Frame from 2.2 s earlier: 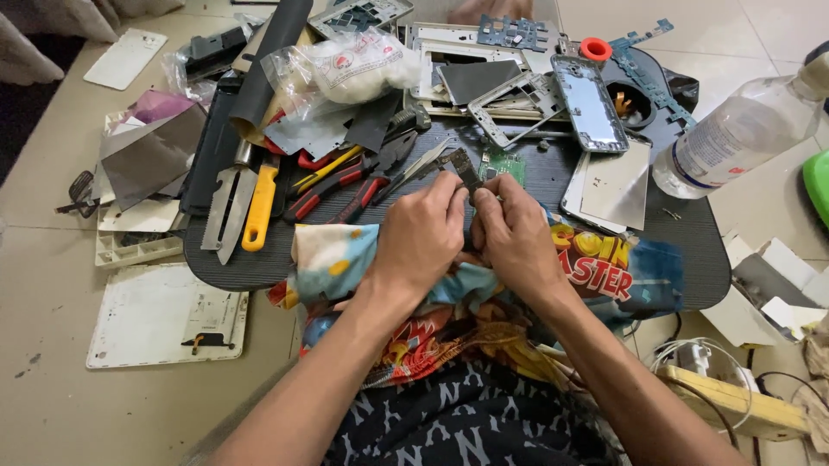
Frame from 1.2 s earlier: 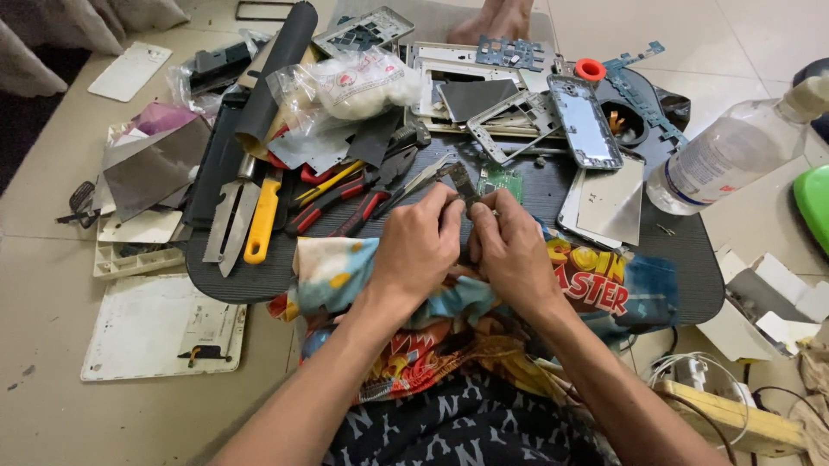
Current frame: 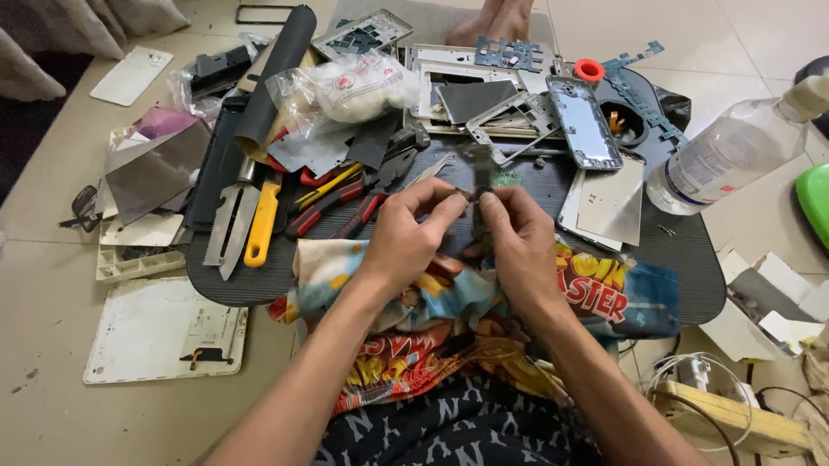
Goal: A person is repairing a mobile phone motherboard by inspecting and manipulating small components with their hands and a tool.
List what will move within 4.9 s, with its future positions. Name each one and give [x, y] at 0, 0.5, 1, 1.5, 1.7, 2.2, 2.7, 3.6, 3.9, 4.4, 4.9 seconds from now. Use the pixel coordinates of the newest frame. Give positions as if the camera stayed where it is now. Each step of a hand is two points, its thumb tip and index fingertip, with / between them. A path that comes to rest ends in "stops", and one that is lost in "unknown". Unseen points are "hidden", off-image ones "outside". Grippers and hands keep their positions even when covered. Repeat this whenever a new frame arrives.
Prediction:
dark narrow phone motherboard: [481, 185] [479, 206] [464, 211] [466, 188] [466, 189] [461, 190] [469, 192] stops
thin dark screwdriver bit: hidden [521, 181] [525, 209] stops
left hand: [461, 204]/[465, 209] [447, 199]/[450, 211] [443, 184]/[445, 191] [456, 197]/[460, 201] [455, 198]/[458, 205] [457, 199]/[453, 208] [455, 196]/[457, 207] [456, 192]/[457, 206] [462, 200]/[459, 211] [460, 194]/[459, 206] [447, 197]/[459, 201]
right hand: [487, 197]/[476, 199] [505, 187]/[489, 209] [480, 210]/[466, 215] [485, 205]/[479, 199] [486, 206]/[473, 203] [487, 205]/[472, 209] [490, 204]/[475, 209] stops

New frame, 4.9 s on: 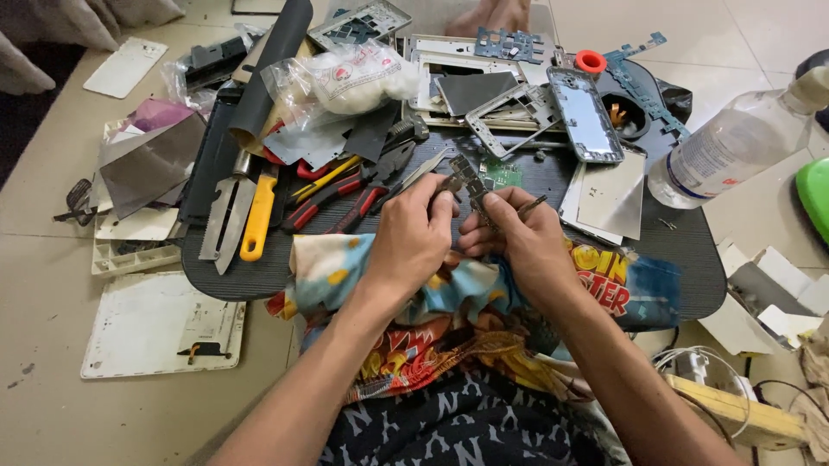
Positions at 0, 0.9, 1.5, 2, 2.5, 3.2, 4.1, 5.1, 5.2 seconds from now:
left hand: [448, 193]/[459, 196] [459, 198]/[459, 204] stops

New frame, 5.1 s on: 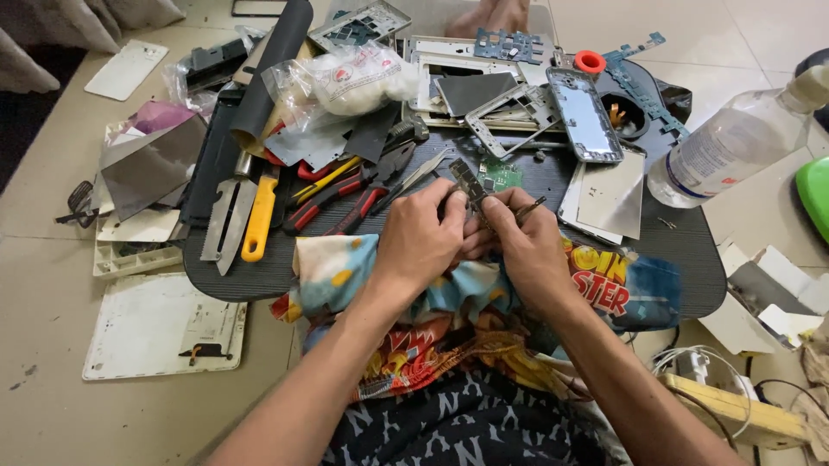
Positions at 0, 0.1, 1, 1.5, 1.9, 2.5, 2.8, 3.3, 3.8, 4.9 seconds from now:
dark narrow phone motherboard: [470, 185] [470, 186] [473, 186] [471, 186] [471, 185] [472, 186] [497, 167] [484, 195] [487, 198] [486, 203]
silver metal tweezers: [422, 170] [422, 170] [422, 170] [422, 170] [422, 170] [422, 170] [422, 170] [422, 170] [435, 168] [454, 184]
thin dark screwdriver bit: [531, 206] [531, 206] [534, 206] [533, 206] [533, 205] [532, 205] [556, 194] [534, 199] hidden hidden
left hand: [460, 199]/[462, 207] [461, 199]/[461, 206] [463, 199]/[461, 204] [463, 199]/[459, 207] [466, 202]/[463, 208] [466, 207]/[462, 214] [468, 198]/[458, 212] [450, 215]/[434, 199] [424, 184]/[408, 167] [433, 195]/[449, 176]
right hand: [493, 201]/[478, 211] [494, 201]/[479, 210] [494, 202]/[480, 210] [492, 201]/[479, 210] [493, 201]/[480, 210] [494, 201]/[481, 208] [516, 182]/[507, 187] [494, 202]/[522, 195] [483, 226]/[501, 203] [498, 209]/[507, 199]

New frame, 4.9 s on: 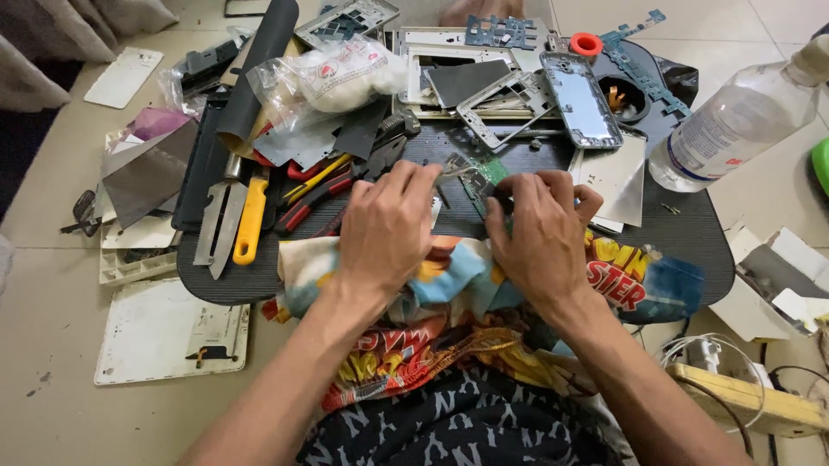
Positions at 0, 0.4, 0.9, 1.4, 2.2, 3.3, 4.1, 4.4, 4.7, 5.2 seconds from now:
silver metal tweezers: [443, 176] [441, 189] [449, 195] [453, 201] [448, 195] [448, 194] hidden hidden hidden [448, 193]
left hand: [422, 189]/[438, 168] [445, 186]/[432, 180] [451, 191]/[436, 192] [453, 196]/[437, 200] [447, 191]/[432, 192] [446, 190]/[433, 191] [452, 194]/[438, 199] [447, 190]/[433, 195] stops
right hand: [491, 201]/[499, 190] [479, 207]/[490, 194] [477, 213]/[491, 200] [474, 215]/[488, 201] [475, 213]/[488, 201] [474, 215]/[490, 202] stops

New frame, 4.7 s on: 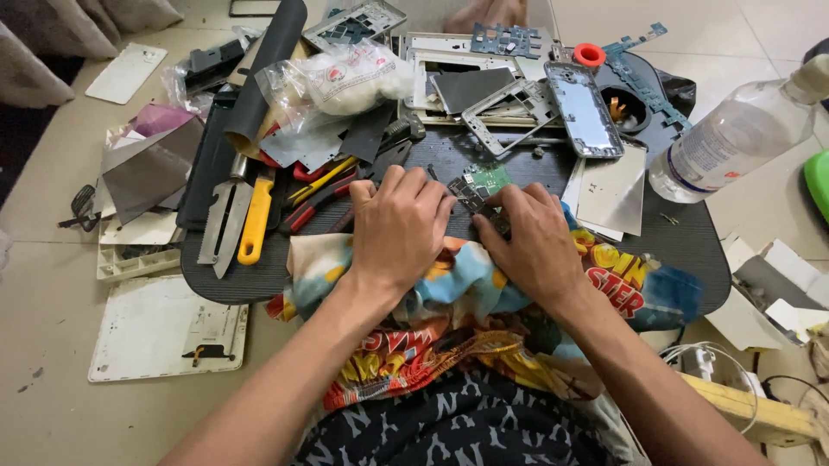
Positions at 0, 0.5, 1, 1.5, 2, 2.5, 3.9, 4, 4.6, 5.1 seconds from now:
right hand: [475, 220]/[490, 205] [473, 222]/[490, 205] [476, 221]/[490, 205] [481, 211]/[487, 196] [482, 211]/[485, 189] [484, 214]/[477, 192] [483, 213]/[486, 200] stops

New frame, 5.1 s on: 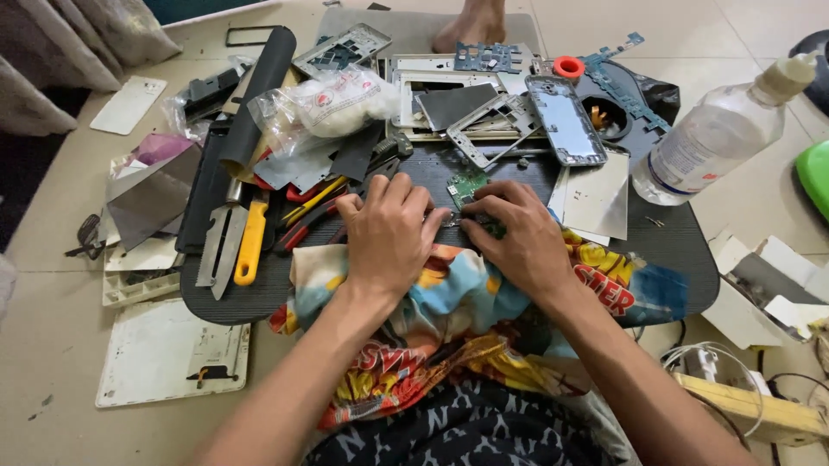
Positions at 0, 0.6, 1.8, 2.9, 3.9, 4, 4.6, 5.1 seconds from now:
silver metal tweezers: [443, 215] [435, 190] [444, 217] [437, 214] hidden hidden hidden hidden
left hand: [444, 207]/[425, 209] [448, 190]/[429, 184] [439, 217]/[426, 216] [434, 208]/[422, 211] [447, 208]/[429, 214] stops

